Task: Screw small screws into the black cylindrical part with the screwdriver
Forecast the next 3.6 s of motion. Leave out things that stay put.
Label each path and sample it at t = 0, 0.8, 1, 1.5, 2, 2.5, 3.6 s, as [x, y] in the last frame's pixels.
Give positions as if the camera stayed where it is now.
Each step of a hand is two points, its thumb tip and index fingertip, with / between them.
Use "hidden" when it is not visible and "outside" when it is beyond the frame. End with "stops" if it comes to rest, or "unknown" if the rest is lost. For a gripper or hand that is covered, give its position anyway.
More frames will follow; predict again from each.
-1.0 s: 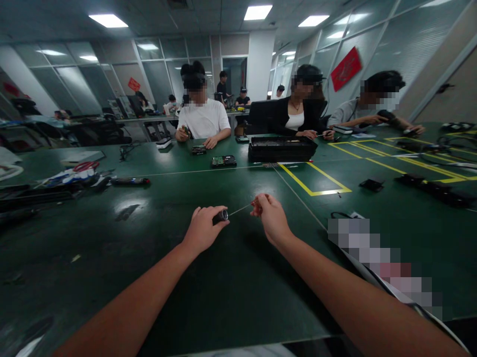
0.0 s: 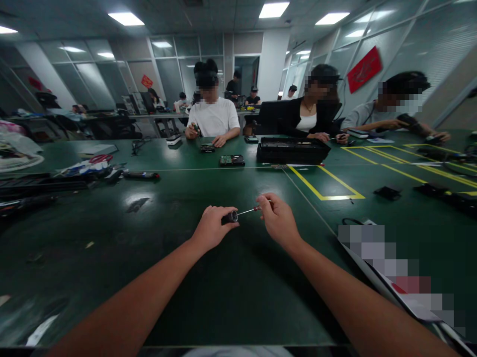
right hand: [260, 198]/[256, 202] [268, 193]/[265, 201] [266, 193]/[263, 200] [260, 198]/[256, 203] [259, 199]/[256, 204] [262, 197]/[260, 202] [268, 194]/[263, 199]

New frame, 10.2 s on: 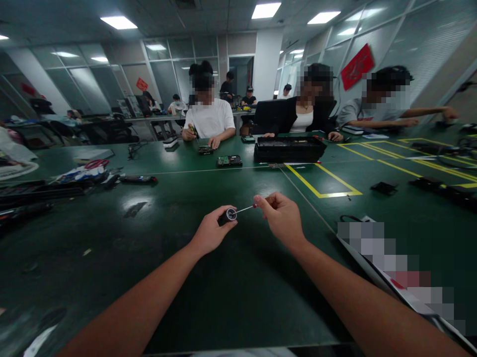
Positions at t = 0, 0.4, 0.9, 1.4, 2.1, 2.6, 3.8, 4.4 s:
right hand: [255, 196]/[260, 208] [257, 200]/[252, 207] [254, 202]/[250, 201] [255, 200]/[251, 202] [255, 204]/[252, 199] [255, 203]/[250, 202] [258, 196]/[257, 204] [257, 198]/[250, 198]

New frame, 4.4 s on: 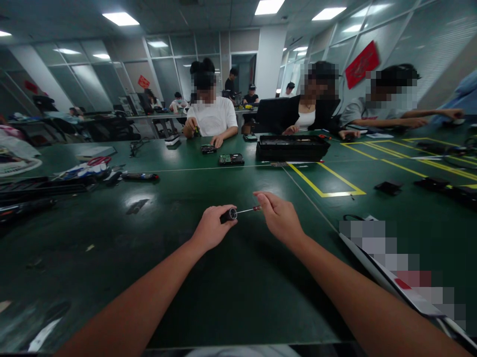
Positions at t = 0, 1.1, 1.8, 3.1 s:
small screwdriver with red-tipped handle: [255, 208] [254, 207] [258, 203] [271, 189]
black cylindrical part: [230, 215] [227, 213] [231, 212] [256, 208]
left hand: [234, 221]/[237, 208] [232, 219]/[235, 207] [234, 217]/[235, 205] [260, 214]/[257, 213]
right hand: [259, 196]/[252, 195] [260, 200]/[254, 193] [264, 191]/[260, 198] [273, 188]/[271, 185]

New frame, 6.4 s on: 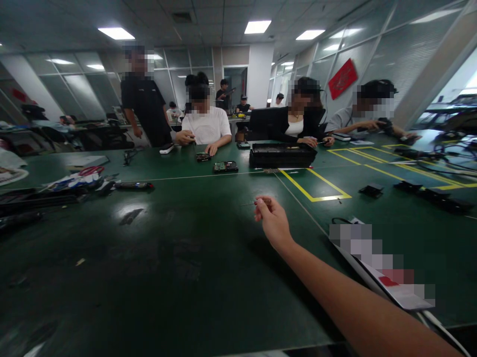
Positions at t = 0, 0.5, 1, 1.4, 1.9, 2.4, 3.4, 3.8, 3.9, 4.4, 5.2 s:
small screwdriver with red-tipped handle: [255, 202] [255, 203] [253, 203] [255, 213] [247, 213] [244, 213] [244, 219] [243, 217] [244, 219] [245, 219] [254, 208]
black cylindrical part: hidden hidden hidden [176, 200] [222, 224] stops
right hand: [258, 199]/[255, 200] [258, 199]/[255, 200] [255, 201]/[253, 200] [250, 203]/[252, 214] [250, 204]/[247, 206] [246, 206]/[247, 212] [246, 214]/[241, 214] [244, 216]/[239, 207] [245, 212]/[240, 210] [247, 211]/[241, 207] [258, 199]/[256, 203]

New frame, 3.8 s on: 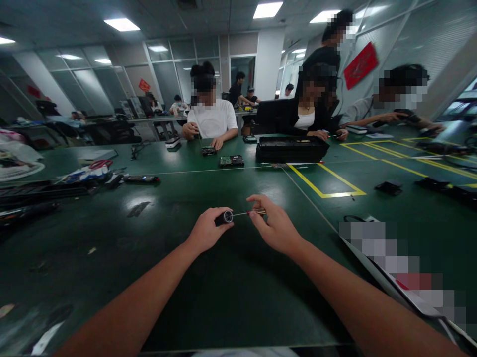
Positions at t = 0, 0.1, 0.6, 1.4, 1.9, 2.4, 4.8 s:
small screwdriver with red-tipped handle: [250, 212] [250, 213] [252, 213] [261, 203] [267, 190] [267, 192] [257, 201]
left hand: [230, 223]/[233, 211] [231, 224]/[233, 211] [232, 224]/[233, 212] [232, 222]/[233, 213] [239, 215]/[236, 208] [260, 219]/[260, 215] unknown
right hand: [251, 210]/[246, 201] [252, 207]/[246, 204] [253, 205]/[247, 202] [266, 194]/[263, 198] [273, 191]/[270, 188] [273, 191]/[269, 189] [263, 195]/[259, 197]

